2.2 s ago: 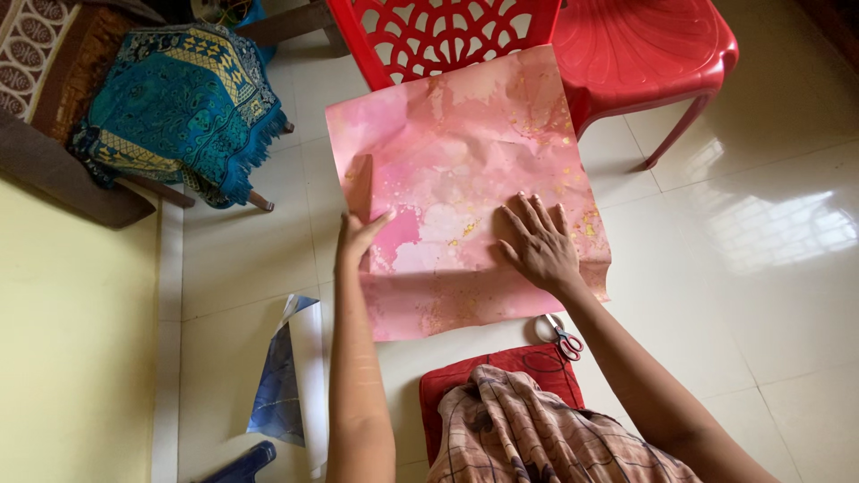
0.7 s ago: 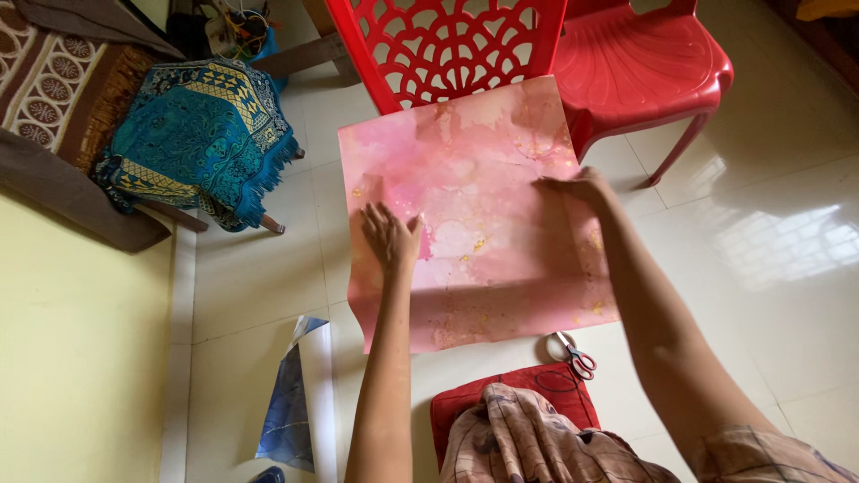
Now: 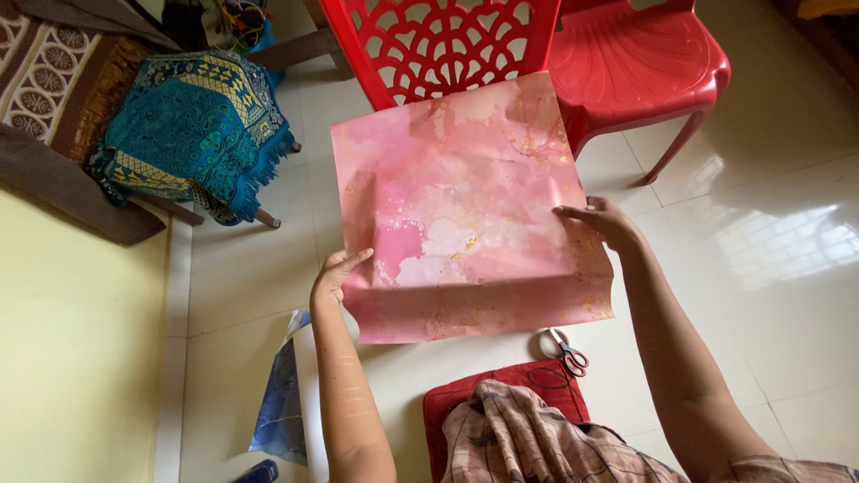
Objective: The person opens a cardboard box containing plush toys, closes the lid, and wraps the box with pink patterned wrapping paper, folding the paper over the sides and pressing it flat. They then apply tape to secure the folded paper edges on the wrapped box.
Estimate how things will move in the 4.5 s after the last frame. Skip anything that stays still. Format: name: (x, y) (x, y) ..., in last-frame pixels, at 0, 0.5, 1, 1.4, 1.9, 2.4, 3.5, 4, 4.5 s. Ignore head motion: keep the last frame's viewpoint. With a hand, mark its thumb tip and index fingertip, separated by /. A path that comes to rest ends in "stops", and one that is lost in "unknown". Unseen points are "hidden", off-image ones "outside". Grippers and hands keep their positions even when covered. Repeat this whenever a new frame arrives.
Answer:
pink patterned wrapping paper: (467, 212) (467, 223) (467, 241) (468, 252) (474, 269) (468, 247) (502, 253) (545, 189) (501, 200)
left hand: (367, 252)/(363, 255) (375, 275)/(374, 261) (446, 225)/(433, 193) (471, 224)/(447, 191) (465, 222)/(422, 193) (462, 201)/(423, 183) (452, 178)/(449, 186) (376, 178)/(442, 180) (437, 266)/(461, 249)
right hand: (560, 210)/(566, 211) (561, 234)/(556, 232) (556, 233)/(593, 190) (505, 217)/(493, 185) (493, 187)/(502, 179) (530, 288)/(518, 313) (567, 288)/(541, 272) (664, 259)/(591, 216) (510, 220)/(496, 224)

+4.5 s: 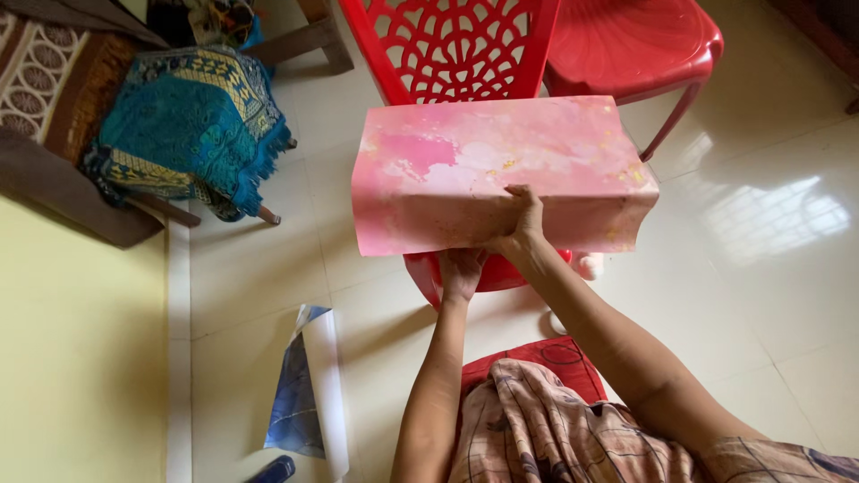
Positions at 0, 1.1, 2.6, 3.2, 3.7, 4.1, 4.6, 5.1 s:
pink patterned wrapping paper: (499, 172) (472, 167) (463, 149) (467, 152) (458, 155) (460, 147) (457, 133) (456, 132)
dotted cardboard box: hidden hidden hidden hidden hidden (477, 212) (475, 198) (469, 195)
left hand: (438, 240)/(460, 224) (478, 254)/(480, 256) (431, 189)/(413, 166) (439, 216)/(439, 180) (410, 230)/(359, 223) (401, 228)/(374, 239) (393, 207)/(385, 212) (428, 216)/(413, 232)
right hand: (511, 185)/(495, 195) (486, 195)/(475, 198) (558, 137)/(562, 143) (513, 202)/(522, 166) (532, 210)/(538, 178) (531, 195)/(563, 168) (535, 171)/(552, 158) (530, 174)/(536, 173)

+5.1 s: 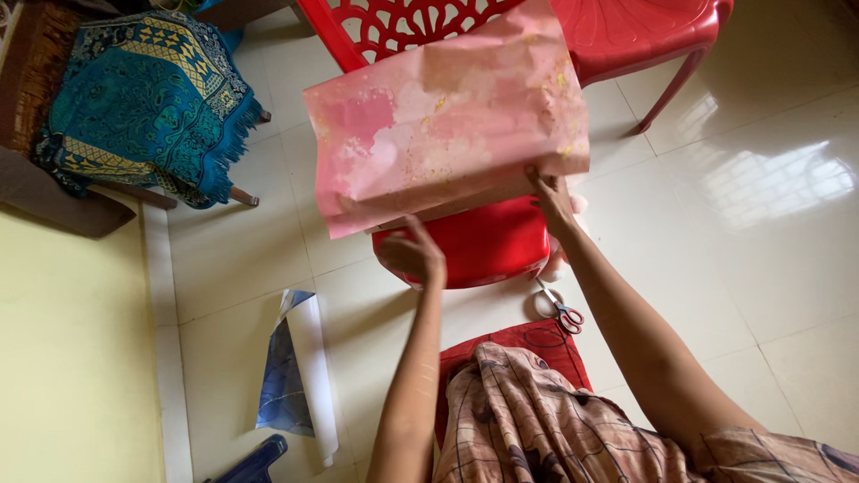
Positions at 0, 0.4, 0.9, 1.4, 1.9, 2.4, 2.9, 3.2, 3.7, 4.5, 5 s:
pink patterned wrapping paper: (450, 123) (450, 125) (445, 123) (474, 144) (481, 158) (471, 146) (477, 150) (461, 159) (451, 159) (458, 149) (458, 164)
dotted cardboard box: (463, 201) (456, 199) (457, 196) (447, 221) (453, 226) (459, 231) (459, 231) (459, 231) (448, 239) (463, 232) (463, 232)
left hand: (421, 218)/(406, 233) (494, 203)/(489, 189) (500, 189)/(497, 191) (505, 232)/(502, 232) (504, 262)/(494, 258) (365, 244)/(364, 252) (384, 242)/(378, 244) (373, 259)/(370, 264) (346, 233)/(363, 223) (314, 223)/(328, 213) (343, 241)/(322, 234)
right hand: (532, 170)/(539, 165) (535, 157)/(541, 154) (533, 156)/(539, 154) (525, 205)/(540, 194) (544, 213)/(548, 204) (588, 206)/(595, 181) (565, 217)/(578, 196) (567, 199)/(584, 187) (558, 221)/(550, 213) (610, 174)/(570, 183) (593, 173)/(593, 171)

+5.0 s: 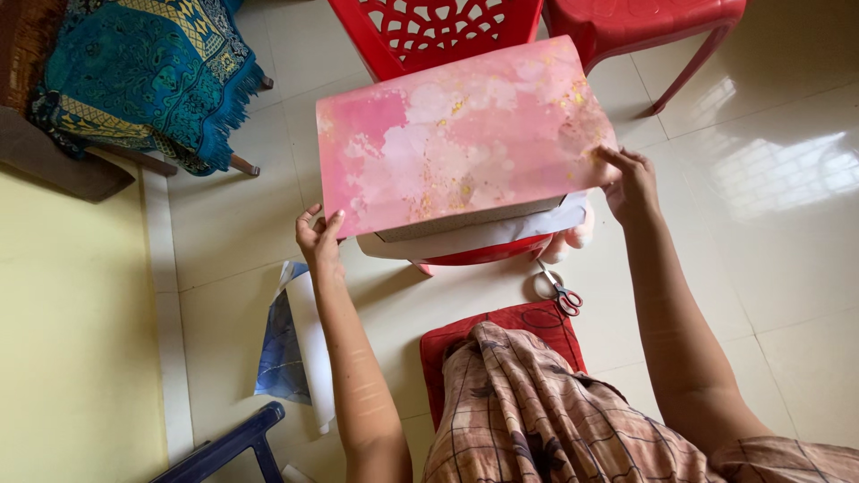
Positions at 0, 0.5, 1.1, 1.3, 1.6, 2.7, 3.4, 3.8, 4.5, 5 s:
pink patterned wrapping paper: (463, 137) (455, 155) (464, 146) (463, 143) (465, 139) (467, 128) (464, 131) (463, 132) (467, 127) (482, 123)
left hand: (341, 214)/(319, 207) (448, 180)/(420, 139) (439, 182)/(403, 149) (389, 185)/(343, 167) (368, 179)/(331, 177) (440, 146)/(402, 119) (449, 138)/(413, 124) (492, 145)/(448, 110) (525, 181)/(514, 113) (409, 203)/(394, 143)
right hand: (603, 150)/(604, 149) (584, 181)/(591, 180) (496, 203)/(480, 166) (494, 195)/(473, 168) (495, 194)/(472, 169) (501, 185)/(483, 142) (485, 197)/(466, 132) (581, 116)/(608, 105) (573, 141)/(592, 118) (530, 174)/(519, 140)

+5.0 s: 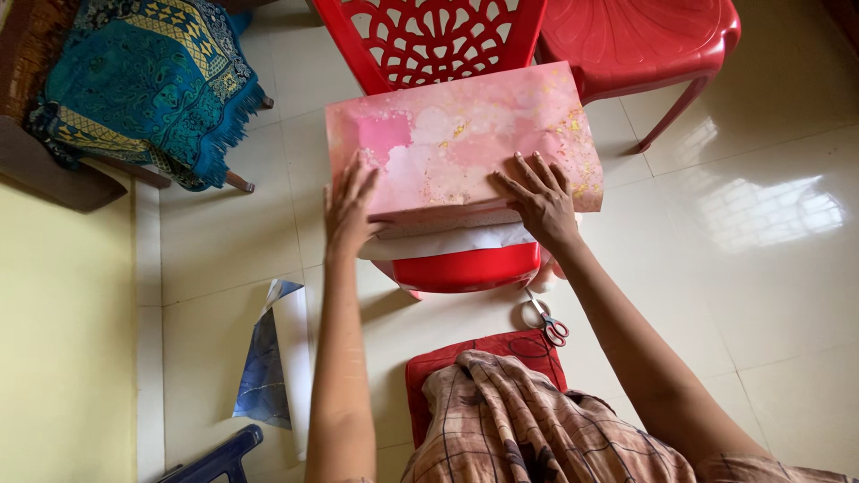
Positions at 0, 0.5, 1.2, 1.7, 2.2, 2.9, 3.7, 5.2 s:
left hand: (392, 227)/(379, 170) (473, 221)/(474, 151) (475, 215)/(502, 154) (468, 204)/(504, 159) (468, 235)/(479, 171) (468, 212)/(471, 211) (480, 222)/(478, 227) (421, 216)/(384, 184)
right hand: (508, 203)/(497, 170) (508, 205)/(499, 171) (589, 184)/(586, 181) (543, 190)/(552, 166) (554, 208)/(559, 201) (487, 223)/(480, 222) (473, 223)/(476, 219) (570, 196)/(572, 191)

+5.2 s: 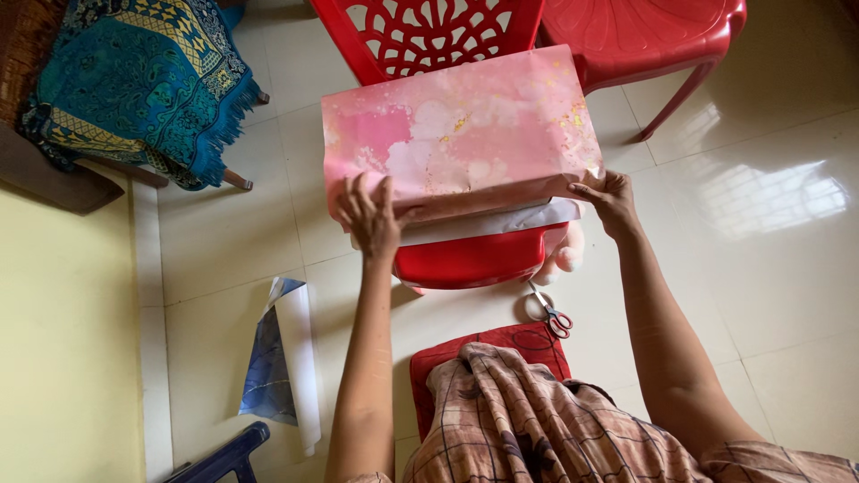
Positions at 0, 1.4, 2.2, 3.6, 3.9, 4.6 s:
pink patterned wrapping paper: (460, 140) (459, 149) (444, 149) (456, 143) (460, 141) (462, 136)
left hand: (422, 207)/(384, 176) (469, 184)/(436, 133) (412, 173)/(360, 161) (418, 206)/(449, 160) (404, 195)/(448, 161) (406, 188)/(448, 166)
right hand: (572, 186)/(574, 181) (520, 174)/(550, 121) (513, 189)/(533, 136) (555, 200)/(567, 139) (540, 189)/(528, 151) (534, 223)/(514, 211)

